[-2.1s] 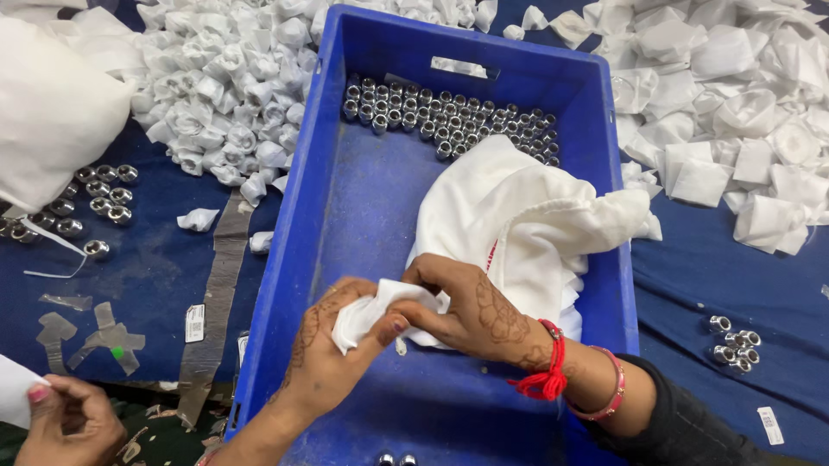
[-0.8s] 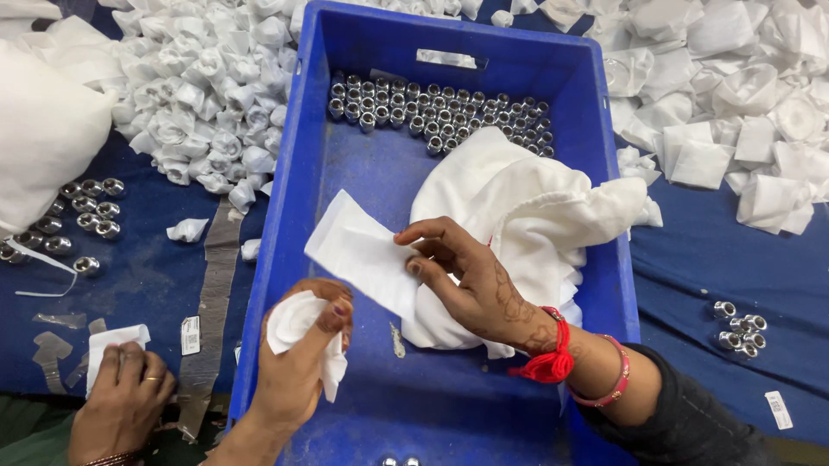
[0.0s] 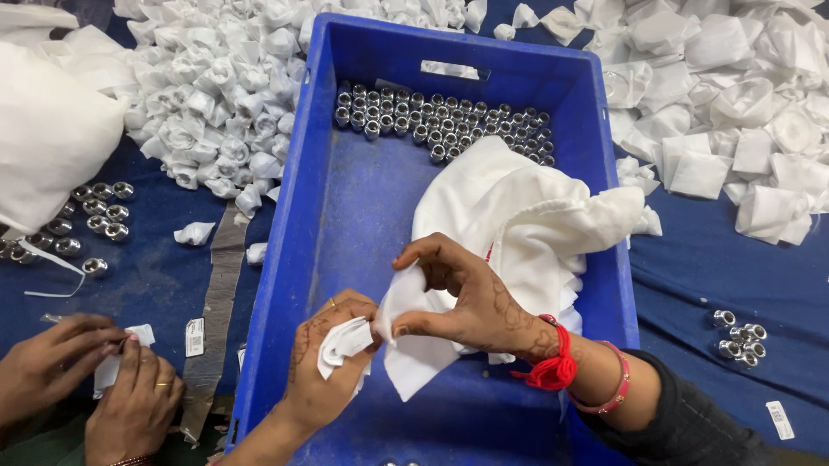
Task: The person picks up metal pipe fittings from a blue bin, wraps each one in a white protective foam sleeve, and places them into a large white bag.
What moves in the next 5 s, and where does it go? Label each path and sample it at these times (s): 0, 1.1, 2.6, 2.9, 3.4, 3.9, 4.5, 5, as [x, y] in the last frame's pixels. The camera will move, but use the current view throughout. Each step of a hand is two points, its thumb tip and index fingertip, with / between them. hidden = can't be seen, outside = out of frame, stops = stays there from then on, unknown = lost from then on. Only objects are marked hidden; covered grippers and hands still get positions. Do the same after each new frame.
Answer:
bunch of white foam sleeves: [345, 347] [361, 349] [266, 305] [255, 301] [272, 300] [291, 310] [356, 334] [337, 333]
white foam sleeve: [412, 330] [421, 215] [321, 280] [306, 276] [323, 278] [354, 299] [405, 312] [430, 335]
chrome pipe fitting: hidden hidden [353, 136] [380, 221] [394, 319] [404, 325] [443, 334] [463, 333]
left hand: [377, 339]/[381, 330] [399, 359]/[401, 338] [262, 280]/[287, 266] [248, 276]/[271, 260] [276, 275]/[296, 269] [308, 293]/[327, 283] [414, 346]/[389, 298] [361, 367]/[360, 290]
right hand: [399, 330]/[396, 266] [462, 242]/[439, 218] [349, 141]/[356, 135] [395, 233]/[390, 216] [415, 337]/[390, 310] [404, 325]/[418, 314] [394, 323]/[425, 261] [418, 337]/[448, 312]

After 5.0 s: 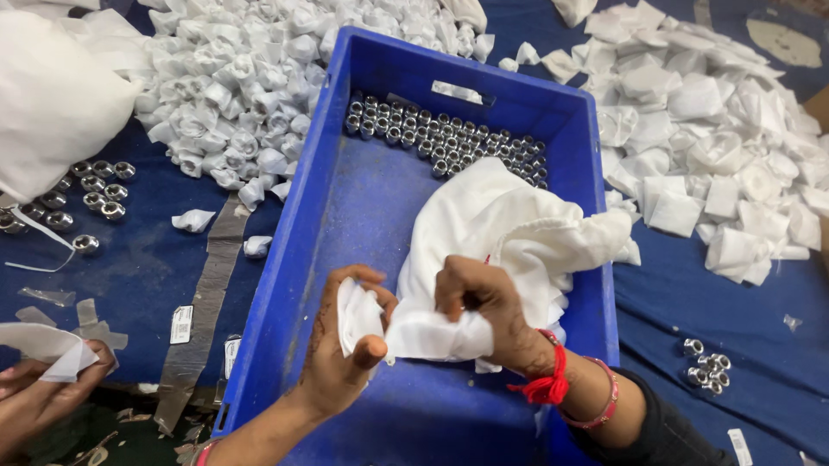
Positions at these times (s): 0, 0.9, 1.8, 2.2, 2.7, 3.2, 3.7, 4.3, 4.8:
bunch of white foam sleeves: [356, 317] [369, 337] [375, 360] [386, 354] [340, 328] [285, 292] [336, 308] [344, 319] [308, 325]
white foam sleeve: [438, 334] [416, 317] [415, 346] [435, 337] [414, 307] hidden hidden hidden hidden
chrome pipe fitting: [469, 335] hidden hidden hidden [415, 308] hidden hidden hidden hidden
white foam sleeve: hidden hidden hidden hidden hidden hidden [381, 297] [404, 297] [390, 291]
left hand: [381, 349]/[379, 283] [398, 340]/[397, 309] [406, 363]/[401, 331] [422, 364]/[409, 322] [380, 331]/[367, 286] [315, 274]/[306, 263] [366, 299]/[353, 267] [400, 349]/[380, 294] [337, 293]/[344, 302]
right hand: [426, 335]/[456, 314] [409, 334]/[408, 306] [421, 359]/[431, 351] [408, 337]/[426, 323] [419, 303]/[393, 304] [399, 281]/[377, 256] [401, 309]/[400, 282] [444, 266]/[448, 256] [410, 299]/[415, 252]

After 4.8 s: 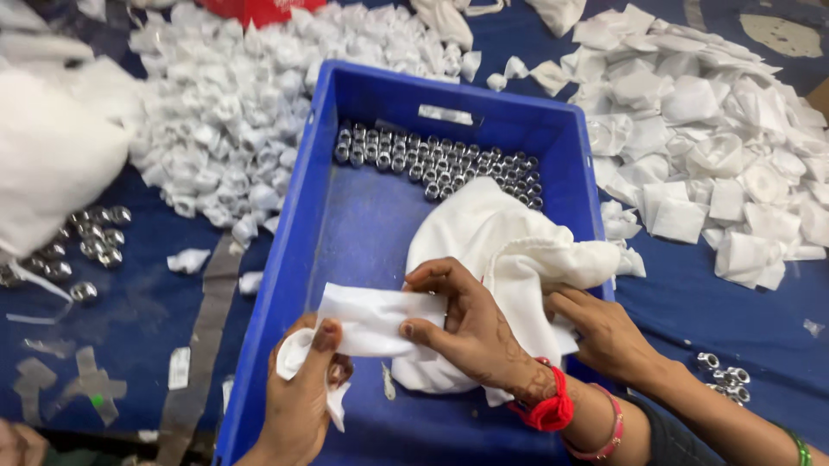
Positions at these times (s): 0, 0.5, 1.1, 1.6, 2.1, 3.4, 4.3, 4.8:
large white cloth bag: [492, 265] [492, 265] [492, 265] [492, 265] [492, 265] [492, 265] [401, 405] [432, 284]
bunch of white foam sleeves: [304, 360] [291, 358] [327, 322] [360, 285] [376, 302] [359, 287] [342, 268] [208, 259]
white foam sleeve: [382, 320] [368, 318] [392, 258] [396, 253] [437, 293] [403, 261] [385, 245] [260, 218]
left hand: [331, 326]/[339, 333] [329, 318]/[336, 324] [351, 312]/[352, 293] [395, 267]/[374, 260] [416, 303]/[389, 297] [396, 267]/[392, 266] [375, 243]/[373, 245] [232, 220]/[252, 223]
right hand: [401, 328]/[404, 280] [416, 312]/[411, 294] [434, 278]/[425, 261] [433, 285]/[422, 272] [430, 316]/[431, 267] [447, 304]/[460, 258] [446, 447]/[412, 365] [513, 252]/[490, 200]

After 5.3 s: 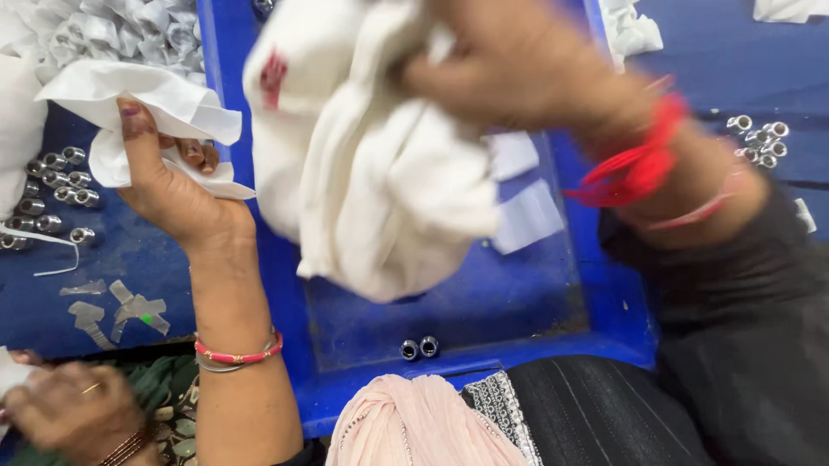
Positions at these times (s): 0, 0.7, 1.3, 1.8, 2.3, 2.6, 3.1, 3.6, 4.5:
large white cloth bag: [383, 185] [391, 235] stops
bunch of white foam sleeves: [136, 162] [193, 149] [239, 145] [245, 146] [224, 143] [220, 145] [211, 160] [215, 161] [277, 176]
white foam sleeve: [149, 97] [236, 97] [289, 104] [286, 110] [266, 109] [259, 120] [223, 128] [196, 122] [266, 125]
white foam sleeve: [525, 216] [525, 216] [525, 216] [525, 216] [525, 216] outside [262, 1] [266, 151] hidden
white foam sleeve: [510, 155] [510, 155] [510, 155] outside outside outside [331, 25] [286, 166] hidden
left hand: [125, 109]/[151, 125] [227, 105]/[217, 108] [278, 109]/[268, 123] [275, 116]/[271, 123] [251, 119]/[246, 108] [248, 122]/[237, 101] [194, 135]/[214, 113] [190, 135]/[191, 117] [266, 152]/[278, 126]

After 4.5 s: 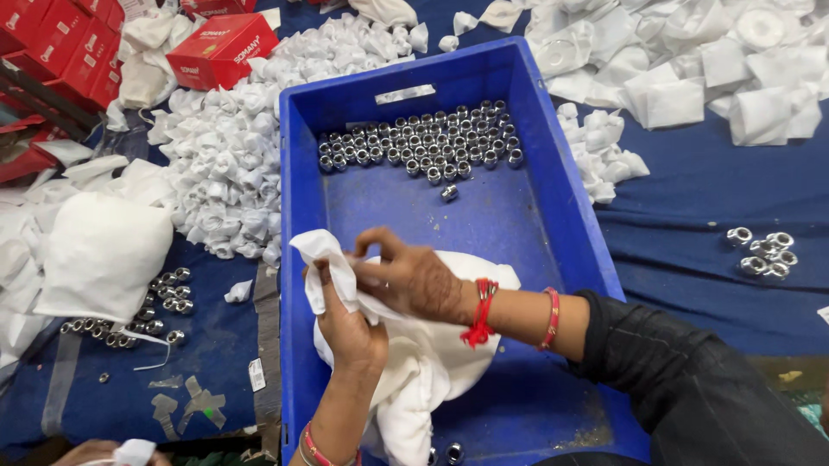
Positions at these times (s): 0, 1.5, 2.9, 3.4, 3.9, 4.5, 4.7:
bunch of white foam sleeves: [326, 287] [317, 302] [393, 287] [353, 291] [343, 287] stops
white foam sleeve: [324, 252] [313, 255] [415, 236] [418, 254] [393, 252] [395, 268] [385, 280]
chrome pipe fitting: hidden [382, 234] [437, 242] [442, 244] [409, 246] hidden hidden
left hand: [321, 270]/[332, 253] [306, 264]/[310, 253] [422, 286]/[413, 261] [381, 282]/[378, 255] [364, 274]/[368, 256] [364, 277]/[364, 261] [367, 282]/[364, 263]
right hand: [357, 287]/[358, 268] [388, 255]/[382, 215] [413, 247]/[391, 226] [403, 276]/[400, 247] [399, 273]/[384, 252] [399, 279]/[383, 266] [400, 294]/[379, 279]

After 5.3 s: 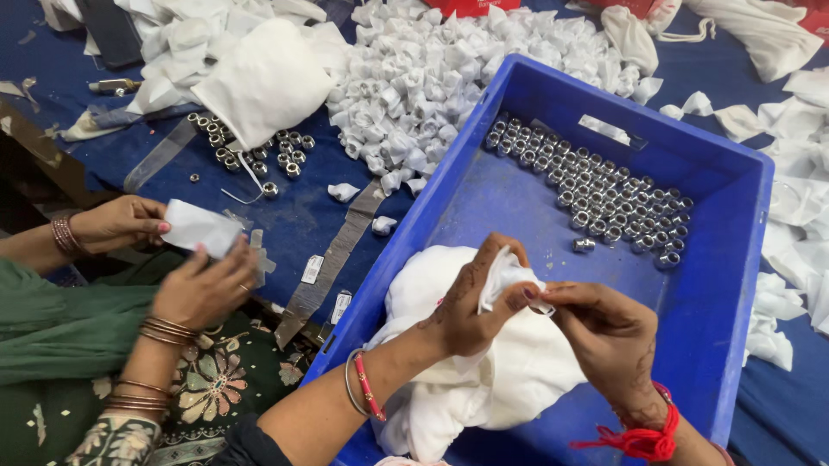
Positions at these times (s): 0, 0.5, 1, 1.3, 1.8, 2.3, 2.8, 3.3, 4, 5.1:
bunch of white foam sleeves: [503, 278] [517, 297] [481, 269] [484, 270] [512, 292] [483, 256] [479, 267] [427, 223] [475, 250] [464, 254]
white foam sleeve: [541, 300] hidden hidden hidden hidden [533, 274] [530, 127] hidden hidden hidden
chrome pipe fitting: hidden hidden hidden hidden hidden [536, 275] [530, 130] hidden hidden hidden
white foam sleeve: hidden hidden hidden hidden hidden hidden hidden [465, 283] [549, 218] [514, 250]
left hand: [532, 289]/[520, 263] [546, 314]/[539, 285] [510, 267]/[507, 262] [517, 274]/[514, 265] [543, 301]/[537, 290] [511, 249]/[496, 237] [491, 271]/[480, 248] [455, 209]/[443, 207] [502, 260]/[503, 236] [508, 252]/[498, 253]
right hand: [547, 306]/[544, 292] [543, 308]/[559, 294] [527, 313]/[509, 281] [510, 316]/[501, 280] [533, 300]/[554, 296] [545, 289]/[533, 264] [569, 187]/[569, 148] [472, 312]/[483, 265] [568, 242]/[570, 245] [537, 278]/[556, 239]

